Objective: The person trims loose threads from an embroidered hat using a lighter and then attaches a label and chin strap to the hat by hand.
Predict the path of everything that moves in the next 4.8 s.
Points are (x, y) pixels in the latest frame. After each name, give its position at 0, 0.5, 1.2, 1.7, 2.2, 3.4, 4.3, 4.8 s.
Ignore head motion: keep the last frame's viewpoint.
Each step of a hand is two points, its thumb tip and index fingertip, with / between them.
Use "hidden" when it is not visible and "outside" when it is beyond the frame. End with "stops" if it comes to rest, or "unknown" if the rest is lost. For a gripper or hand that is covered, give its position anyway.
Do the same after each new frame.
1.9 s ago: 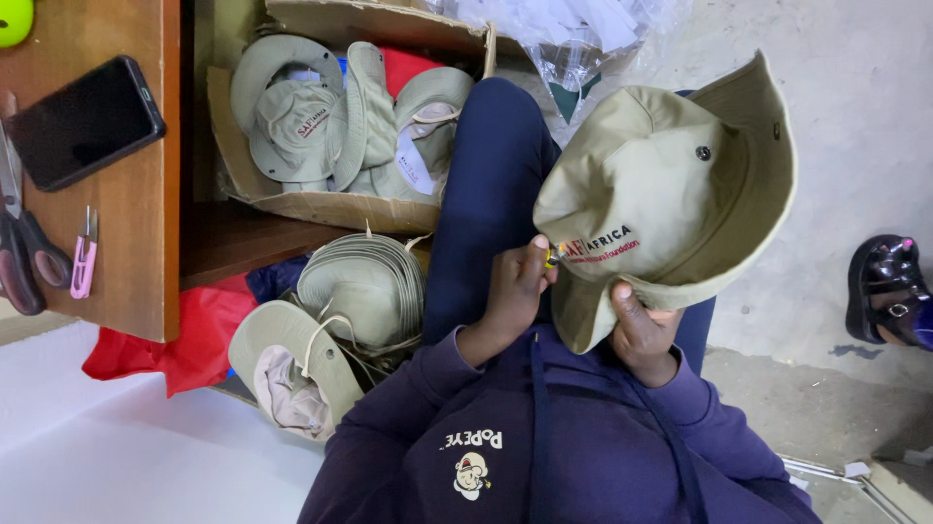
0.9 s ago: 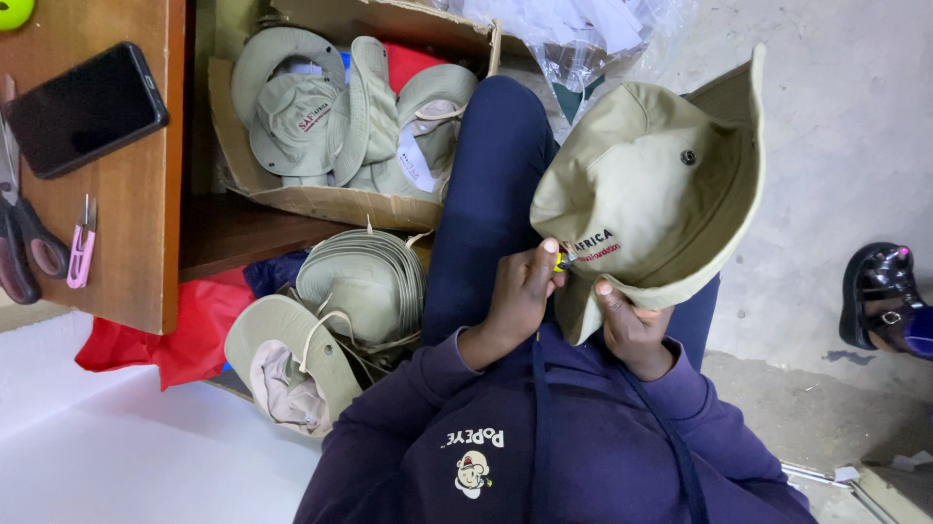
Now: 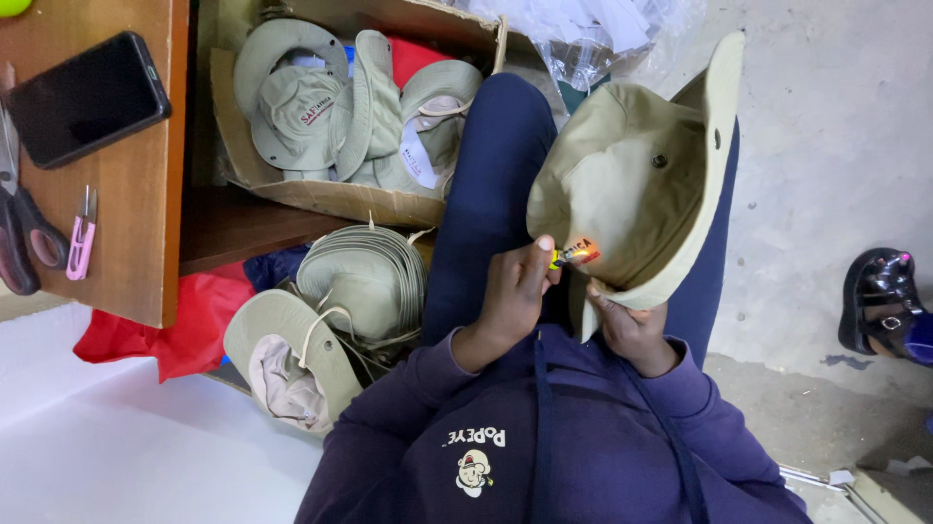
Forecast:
khaki embroidered bucket hat: (634, 189) (634, 189) (636, 188) (634, 189) (656, 183) (552, 154) (476, 194) (488, 189)
yellow lighter: (555, 261) (557, 258) (562, 250) (573, 252) (570, 252) (107, 216) (117, 230) (117, 230)
white embroidery backing sheet: hidden hidden hidden hidden hidden hidden (535, 229) (555, 214)
left hand: (546, 239)/(555, 285) (549, 231)/(557, 279) (555, 225)/(557, 269) (567, 232)/(568, 274) (560, 232)/(558, 276) (102, 216)/(52, 209) (517, 249)/(512, 247) (515, 218)/(518, 221)
right hand: (586, 289)/(589, 273) (589, 291)/(592, 278) (607, 271)/(621, 249) (609, 271)/(621, 240) (636, 260)/(656, 218) (580, 279)/(574, 288) (543, 249)/(559, 190) (553, 236)/(576, 199)

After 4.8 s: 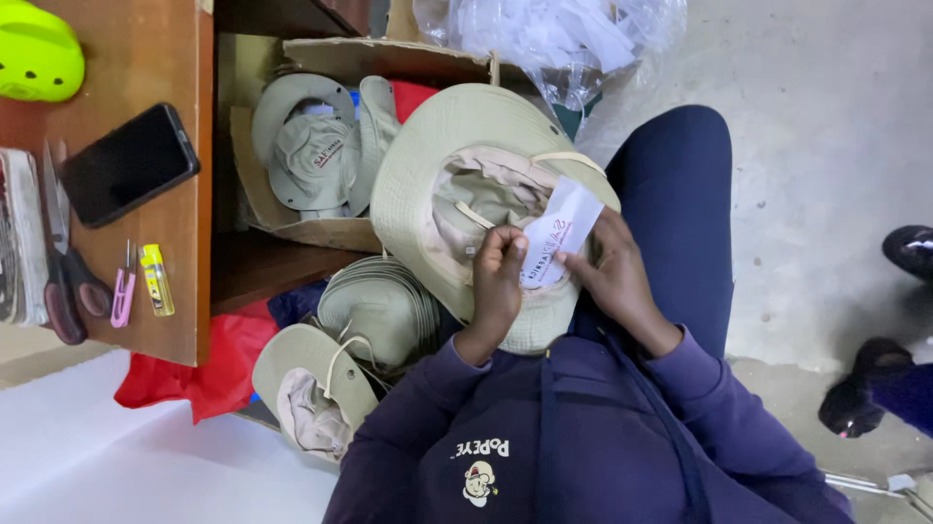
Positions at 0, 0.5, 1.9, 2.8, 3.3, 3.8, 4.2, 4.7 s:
khaki embroidered bucket hat: (493, 215) (504, 211) (514, 213) (490, 205) (502, 204) stops
white embroidery backing sheet: (558, 233) (552, 245) (552, 252) (526, 223) (543, 225) (557, 216) (538, 229) (502, 218)
left hand: (520, 241)/(524, 242) (545, 245)/(536, 225) (554, 257)/(536, 243) (516, 210)/(517, 210) (542, 225)/(536, 220) (549, 218)/(534, 211) (529, 209)/(529, 205) (514, 193)/(506, 198)
right hand: (559, 254)/(578, 217) (568, 233)/(566, 229) (556, 227)/(560, 219) (572, 219)/(565, 224) (550, 231)/(551, 232) (561, 241)/(567, 251) (636, 237)/(642, 229) (521, 250)/(522, 196)

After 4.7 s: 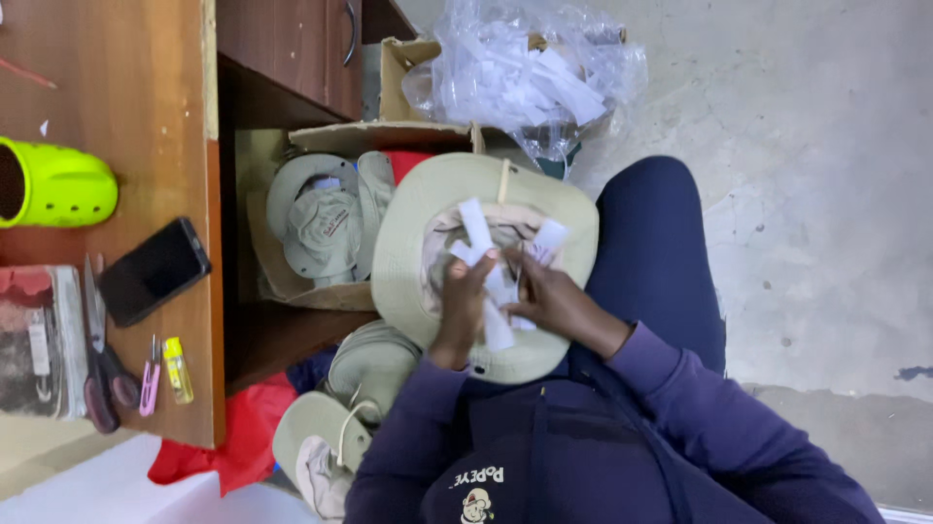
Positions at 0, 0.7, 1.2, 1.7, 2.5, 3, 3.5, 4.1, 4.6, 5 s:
khaki embroidered bucket hat: (485, 265) (491, 361) (485, 357) (505, 283) (508, 260) (514, 260) (502, 267) (500, 269) stops
white embroidery backing sheet: (488, 277) (442, 152) hidden hidden hidden hidden hidden hidden hidden hidden
small white backing scraps: hidden hidden hidden (514, 346) (521, 320) (506, 320) (502, 328) (502, 332) (503, 336) hidden
left hand: (497, 253)/(491, 258) (455, 153)/(462, 173) (440, 172)/(444, 180) (521, 354)/(501, 341) (526, 329)/(518, 319) (519, 329)/(509, 331) (506, 329)/(501, 336) (510, 332)/(502, 339) (512, 335)/(504, 338) (494, 363)/(484, 365)
right hand: (511, 303)/(507, 253) (482, 445)/(498, 437) (491, 411)/(502, 399) (522, 308)/(527, 326) (524, 330)/(525, 315) (521, 327)/(520, 321) (507, 333)/(510, 329) (511, 331)/(512, 333) (510, 331)/(511, 333) (513, 352)/(511, 356)

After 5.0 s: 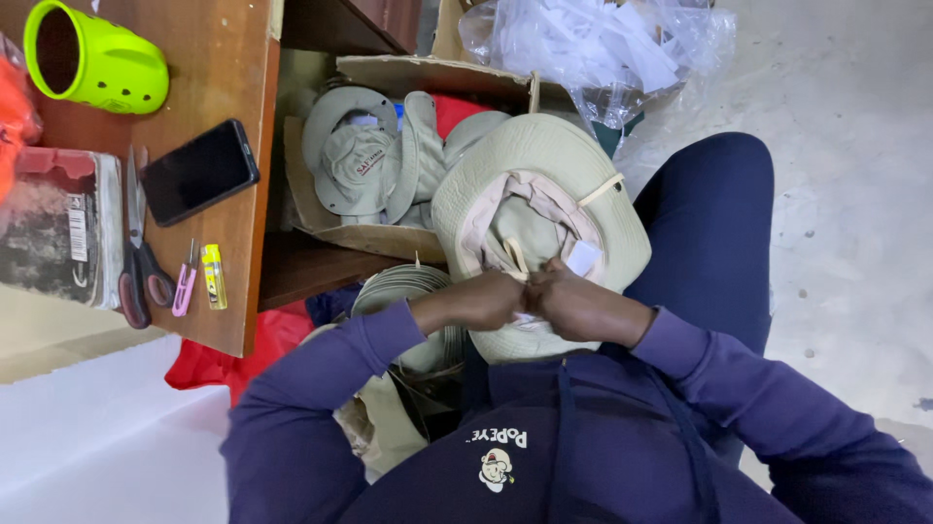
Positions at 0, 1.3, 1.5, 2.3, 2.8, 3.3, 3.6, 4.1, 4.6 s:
khaki embroidered bucket hat: (536, 233) (556, 236) (557, 253) (564, 243) (579, 239) (571, 243) (576, 241) (578, 236) (591, 228)
small white backing scraps: hidden (498, 329) (573, 284) (571, 251) (556, 241) (601, 232) (594, 227) (602, 217) (559, 387)
left hand: (519, 320)/(507, 320) (503, 324)/(516, 308) (548, 279)/(557, 279) (583, 251)/(580, 246) (563, 228)/(571, 230) (591, 241)/(586, 217) (599, 234)/(597, 221) (603, 240)/(604, 242) (552, 349)/(539, 363)
right hand: (540, 311)/(537, 315) (541, 318)/(536, 302) (579, 265)/(566, 236) (598, 255)/(594, 249) (561, 276)/(566, 234) (599, 243)/(598, 215) (603, 232)/(604, 229) (610, 192)/(604, 213) (645, 171)/(636, 189)

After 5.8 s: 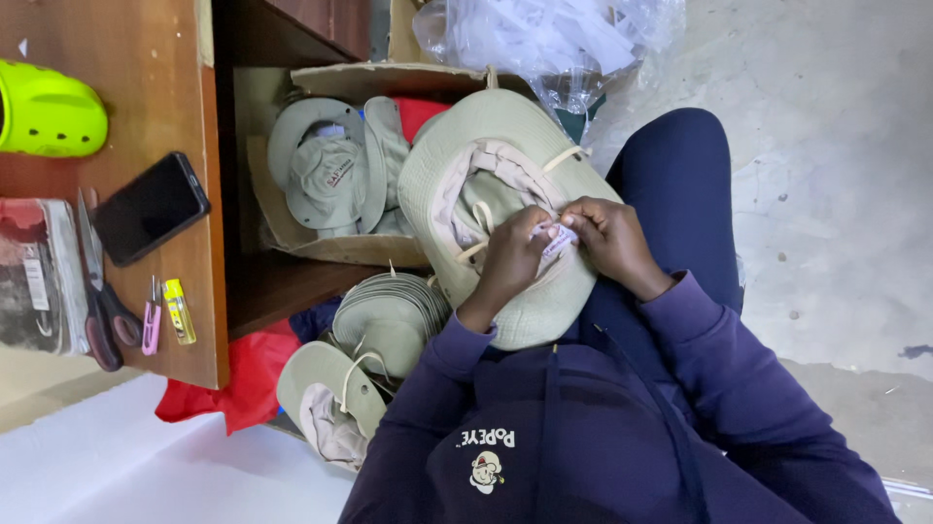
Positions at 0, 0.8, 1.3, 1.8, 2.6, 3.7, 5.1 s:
khaki embroidered bucket hat: (513, 218) (473, 254) (381, 319) (337, 421) (279, 439) stops
khaki embroidered bucket hat: (383, 160) (383, 160) (383, 160) (383, 160) (383, 160) (407, 175) (696, 286)
small white backing scraps: (551, 236) (615, 190) (616, 183) (598, 201) (603, 213) hidden hidden
left hand: (553, 233)/(553, 226) (465, 268)/(465, 268) (360, 368)/(363, 348) (356, 360)/(359, 355) (607, 251)/(568, 195) (401, 201)/(398, 184) (488, 215)/(484, 186)
right hand: (563, 218)/(560, 222) (625, 178)/(621, 179) (624, 177)/(625, 184) (608, 194)/(604, 189) (596, 204)/(587, 194) (618, 176)/(606, 179) (670, 251)/(599, 224)

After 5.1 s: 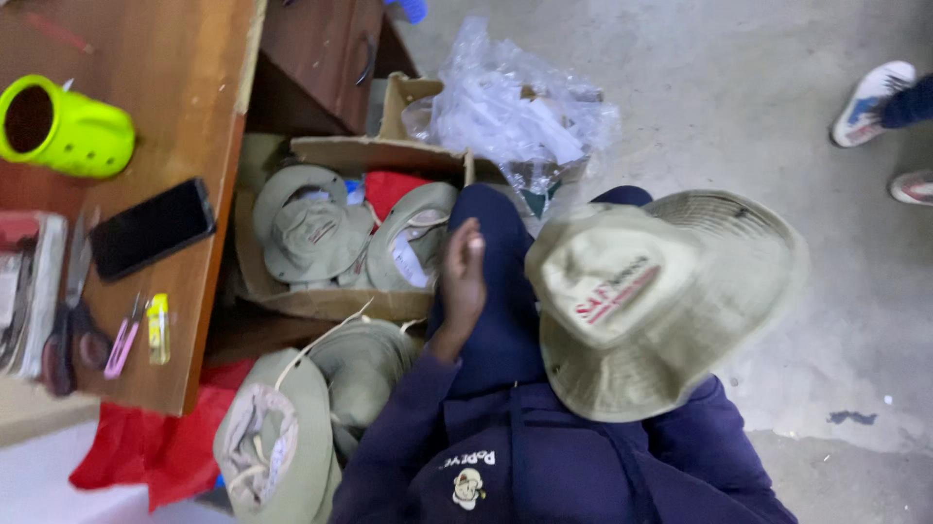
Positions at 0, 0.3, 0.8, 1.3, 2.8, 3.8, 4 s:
pink thread snips: (124, 341) (124, 341) (124, 341) (124, 341) (491, 325) stops
khaki embroidered bucket hat: (656, 298) (557, 278) (561, 272) (561, 271) (572, 287) (564, 284) (565, 284)
left hand: (480, 250)/(477, 226) (610, 345)/(590, 275) (584, 331)/(577, 278) (542, 348)/(532, 276) (490, 345)/(510, 319) (508, 340)/(509, 331) (505, 338)/(507, 326)
right hand: (633, 275)/(574, 259) (649, 283)/(560, 264) (565, 324)/(546, 291) (592, 324)/(579, 301) (582, 350)/(570, 319) (577, 358)/(566, 324) (574, 359)/(562, 324)

